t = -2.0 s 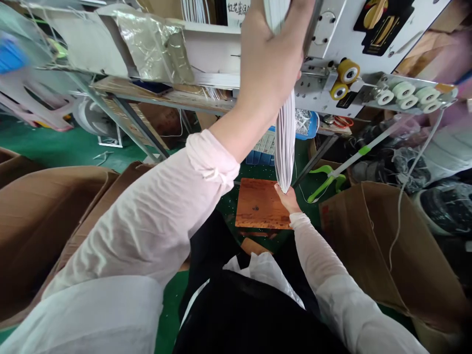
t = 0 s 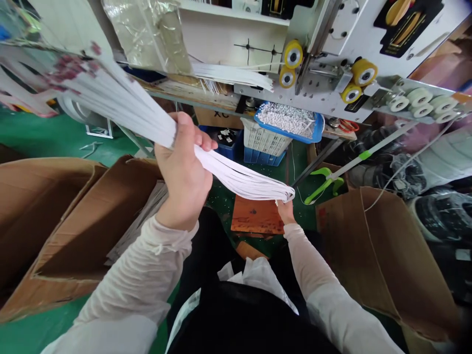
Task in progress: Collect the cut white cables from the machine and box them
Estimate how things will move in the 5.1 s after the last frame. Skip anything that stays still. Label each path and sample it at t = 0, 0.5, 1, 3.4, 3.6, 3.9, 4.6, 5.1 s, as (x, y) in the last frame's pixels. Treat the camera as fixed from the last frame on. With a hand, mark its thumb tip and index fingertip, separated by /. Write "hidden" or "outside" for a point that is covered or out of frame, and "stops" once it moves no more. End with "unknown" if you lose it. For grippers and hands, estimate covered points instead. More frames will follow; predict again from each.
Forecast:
thick bundle of white cables: (193, 149) (192, 180) (223, 265) (290, 90) (277, 96) (246, 103) (209, 118) (191, 139)
left hand: (195, 113)/(191, 131) (154, 145)/(155, 166) (135, 263)/(139, 259) (319, 19)/(318, 36) (301, 34)/(301, 48) (263, 55)/(262, 67) (205, 68)/(213, 87) (174, 97)/(182, 109)
right hand: (275, 197)/(277, 190) (277, 198)/(276, 202) (278, 234)/(287, 240) unknown

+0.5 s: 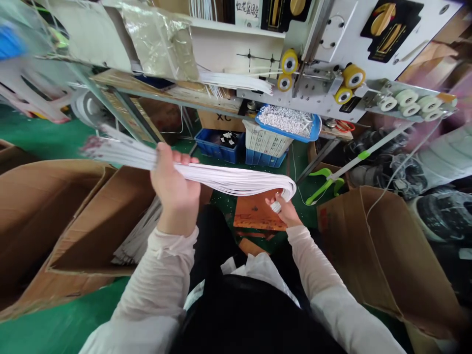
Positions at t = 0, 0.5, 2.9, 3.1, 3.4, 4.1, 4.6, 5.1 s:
thick bundle of white cables: (199, 174) (226, 255) (285, 92) (275, 98) (247, 105) (214, 119) (198, 138) (198, 139)
left hand: (170, 140)/(169, 158) (148, 249)/(151, 245) (306, 35)/(305, 49) (292, 48)/(292, 58) (261, 64)/(261, 74) (214, 75)/(221, 90) (187, 100)/(194, 109) (189, 104)/(194, 116)
right hand: (277, 194)/(276, 198) (278, 227)/(287, 233) unknown

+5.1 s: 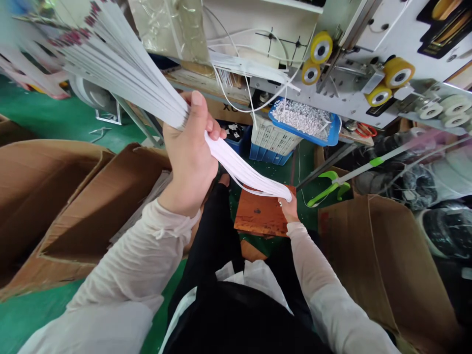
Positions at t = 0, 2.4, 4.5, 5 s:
thick bundle of white cables: (203, 133) (228, 240) hidden hidden
left hand: (196, 90)/(201, 107) (250, 220)/(250, 222) unknown
right hand: (279, 197)/(279, 190) (255, 214)/(244, 174) (286, 37)/(280, 51) (281, 61)/(280, 63)

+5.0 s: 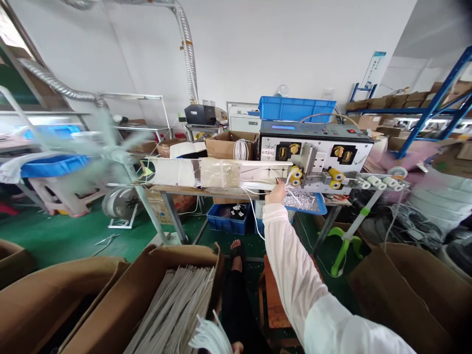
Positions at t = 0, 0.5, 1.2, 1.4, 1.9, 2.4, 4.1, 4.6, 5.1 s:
thick bundle of white cables: hidden (221, 336) (248, 258) (212, 336) (231, 337) (282, 338) outside outside (185, 340)
thin bundle of white cables: (260, 185) (284, 198) (299, 251) (307, 277) (325, 337) hidden hidden (223, 268) (214, 274)
single white cable: (255, 216) (255, 216) (250, 213) (220, 277) (239, 285) outside hidden hidden hidden
right hand: (277, 178)/(277, 179) (315, 193)/(306, 198) unknown

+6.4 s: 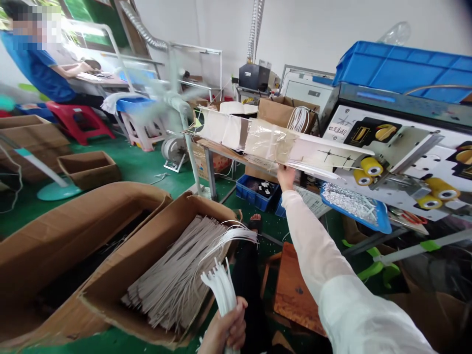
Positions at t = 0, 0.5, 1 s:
thick bundle of white cables: (225, 300) (284, 305) (318, 321)
short white twist tie: hidden outside (316, 331)
left hand: (241, 302)/(245, 307) (308, 334)/(306, 322) (340, 353)/outside

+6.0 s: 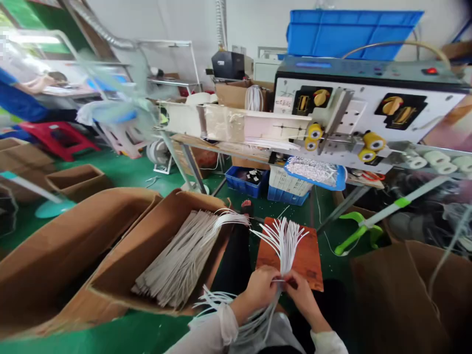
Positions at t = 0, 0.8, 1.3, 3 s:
thick bundle of white cables: (282, 275) (281, 277) (278, 280) (169, 246)
short white twist tie: (280, 280) (281, 280) (300, 287) hidden
left hand: (275, 283)/(281, 282) (278, 277)/(282, 278) (287, 285)/(285, 290) (134, 265)/(129, 256)
right hand: (283, 282)/(284, 285) (286, 277)/(282, 278) (288, 284)/(293, 288) (216, 196)/(223, 191)

